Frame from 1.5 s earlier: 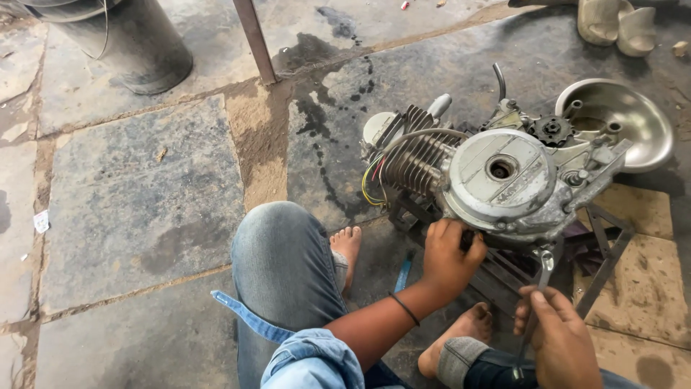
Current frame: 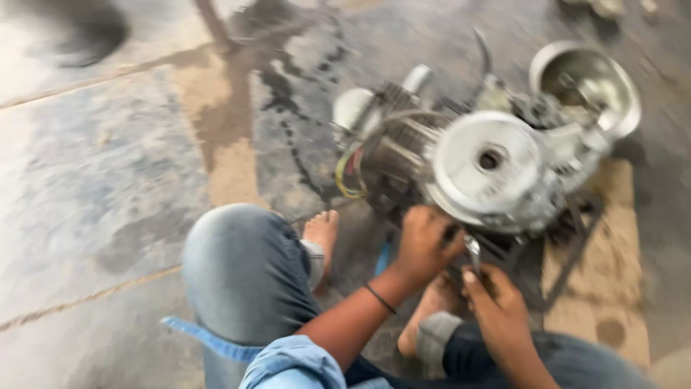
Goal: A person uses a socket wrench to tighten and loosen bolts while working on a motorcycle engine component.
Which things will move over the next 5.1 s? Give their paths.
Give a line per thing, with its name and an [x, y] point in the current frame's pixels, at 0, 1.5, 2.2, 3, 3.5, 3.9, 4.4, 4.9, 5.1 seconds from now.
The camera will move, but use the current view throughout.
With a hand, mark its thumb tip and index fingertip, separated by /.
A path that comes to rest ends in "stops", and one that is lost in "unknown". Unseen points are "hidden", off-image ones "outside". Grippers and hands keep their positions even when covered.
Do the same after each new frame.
metal ring wrench: [479, 276] [467, 251] [471, 250] [472, 254] [467, 248] [465, 249] [462, 254] [458, 250] [458, 247]
left hand: [461, 238]/[451, 225] [457, 234]/[458, 221] [459, 230]/[461, 215] [464, 237]/[458, 214] [465, 235]/[461, 213] [463, 239]/[460, 211] [471, 247]/[462, 213] [462, 238]/[458, 212] [461, 236]/[452, 212]
right hand: [464, 278]/[462, 272] [452, 255]/[478, 223] [456, 254]/[479, 221] [460, 252]/[480, 224] [456, 251]/[478, 220] [445, 252]/[478, 216] [440, 253]/[480, 213] [442, 249]/[477, 214] [441, 246]/[476, 210]

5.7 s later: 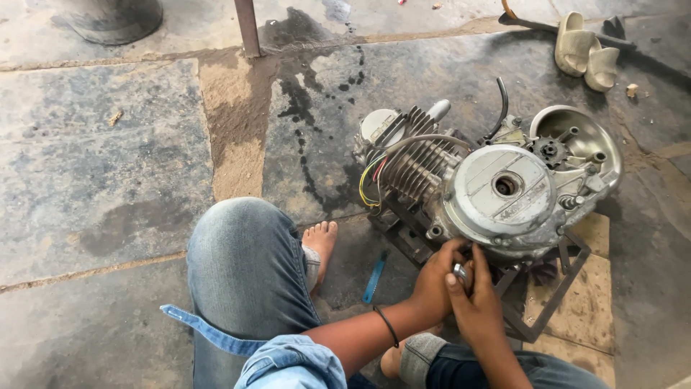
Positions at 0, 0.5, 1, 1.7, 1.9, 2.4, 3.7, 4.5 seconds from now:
left hand: [468, 273]/[463, 241] [466, 273]/[465, 239] [466, 276]/[468, 238] [468, 273]/[470, 240] [465, 254]/[464, 243] [469, 257]/[455, 253] [466, 256]/[463, 242] [462, 254]/[457, 241]
right hand: [448, 275]/[479, 247] [447, 275]/[478, 246] [452, 277]/[480, 246] [458, 277]/[477, 246] [456, 278]/[472, 251] [463, 282]/[476, 257] [454, 278]/[475, 252] [455, 275]/[472, 250]

